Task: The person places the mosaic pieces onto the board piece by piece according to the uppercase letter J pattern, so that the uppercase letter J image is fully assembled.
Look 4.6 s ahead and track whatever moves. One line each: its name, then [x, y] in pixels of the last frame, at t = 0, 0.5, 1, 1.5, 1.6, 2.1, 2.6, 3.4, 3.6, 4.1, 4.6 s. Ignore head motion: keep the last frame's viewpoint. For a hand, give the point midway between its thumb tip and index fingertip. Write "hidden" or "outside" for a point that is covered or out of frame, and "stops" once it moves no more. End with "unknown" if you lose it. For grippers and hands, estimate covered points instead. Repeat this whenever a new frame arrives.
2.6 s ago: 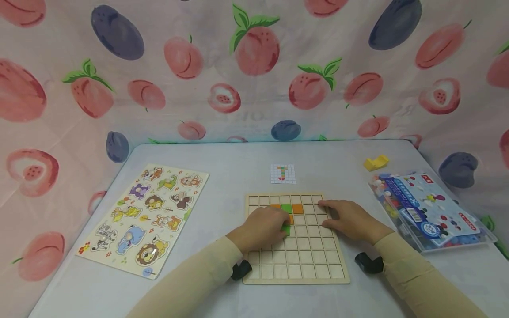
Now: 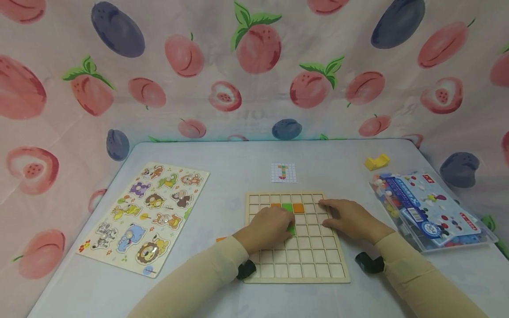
left hand: [292, 232] [293, 232] [293, 232] [293, 230] [292, 230] [293, 230] [293, 230] [276, 219] [266, 221] [247, 227] [231, 233]

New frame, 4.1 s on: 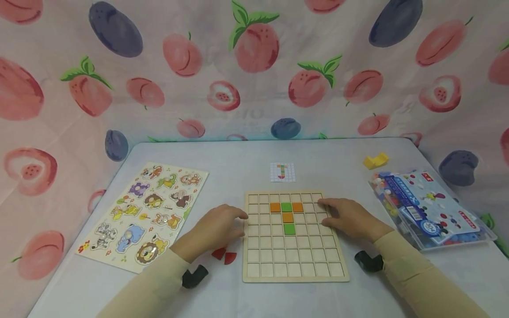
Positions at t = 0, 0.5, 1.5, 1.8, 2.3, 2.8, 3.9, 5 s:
orange square tile: hidden hidden [221, 243] [222, 242] [221, 241] [222, 236] [248, 242] [266, 242]
left hand: [246, 226] [230, 232] [223, 240] [221, 241] [220, 241] [221, 236] [246, 241] [265, 240]

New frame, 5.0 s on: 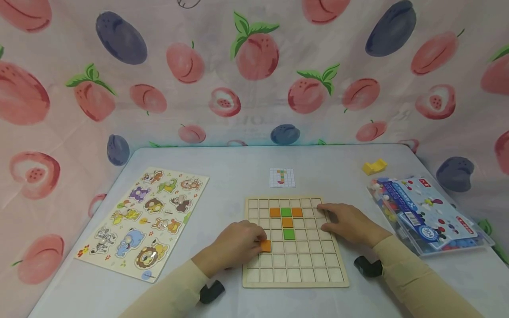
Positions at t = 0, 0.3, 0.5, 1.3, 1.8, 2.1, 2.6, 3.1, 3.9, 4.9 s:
orange square tile: [266, 246] [267, 246] [269, 246] [276, 246] [279, 246] [279, 246] [280, 246] [283, 247] [286, 246] [290, 246]
left hand: [264, 244] [266, 244] [268, 244] [275, 243] [277, 244] [278, 245] [279, 244] [281, 244] [284, 244] [287, 244]

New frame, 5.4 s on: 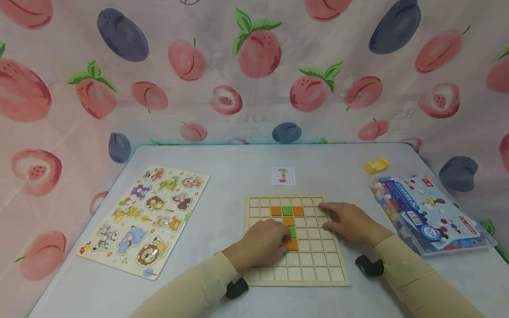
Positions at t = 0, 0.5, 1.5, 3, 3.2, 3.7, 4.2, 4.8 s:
left hand: [289, 243] [290, 245] [291, 242] [267, 238] [256, 240] [235, 248] [225, 256] [224, 257]

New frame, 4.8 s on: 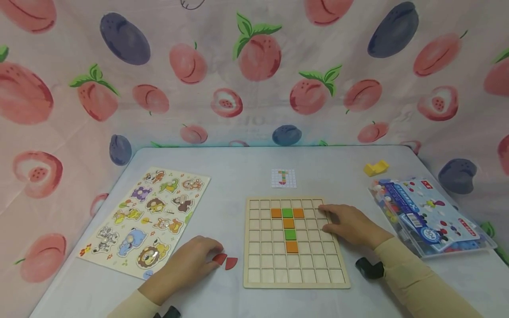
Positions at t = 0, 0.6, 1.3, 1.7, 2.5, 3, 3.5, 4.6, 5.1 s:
red quarter-circle tile: [231, 263] [231, 262] [232, 260] [233, 258] [234, 254] [236, 251] [237, 248] [237, 245] [241, 246]
left hand: [224, 259] [231, 261] [237, 260] [239, 260] [240, 254] [241, 251] [242, 251] [240, 247] [246, 247]

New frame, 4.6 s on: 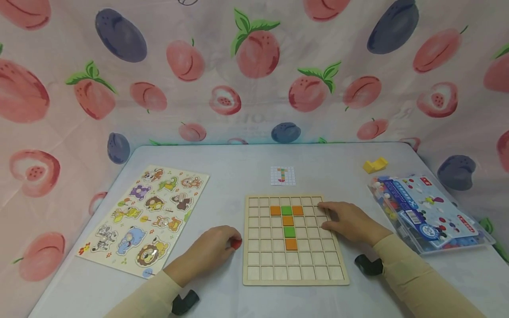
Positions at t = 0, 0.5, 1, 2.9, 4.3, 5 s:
red quarter-circle tile: [236, 243] [241, 244] [249, 245] [279, 256] [288, 258] [290, 258]
left hand: [240, 245] [245, 245] [253, 247] [282, 258] [290, 260] [293, 259]

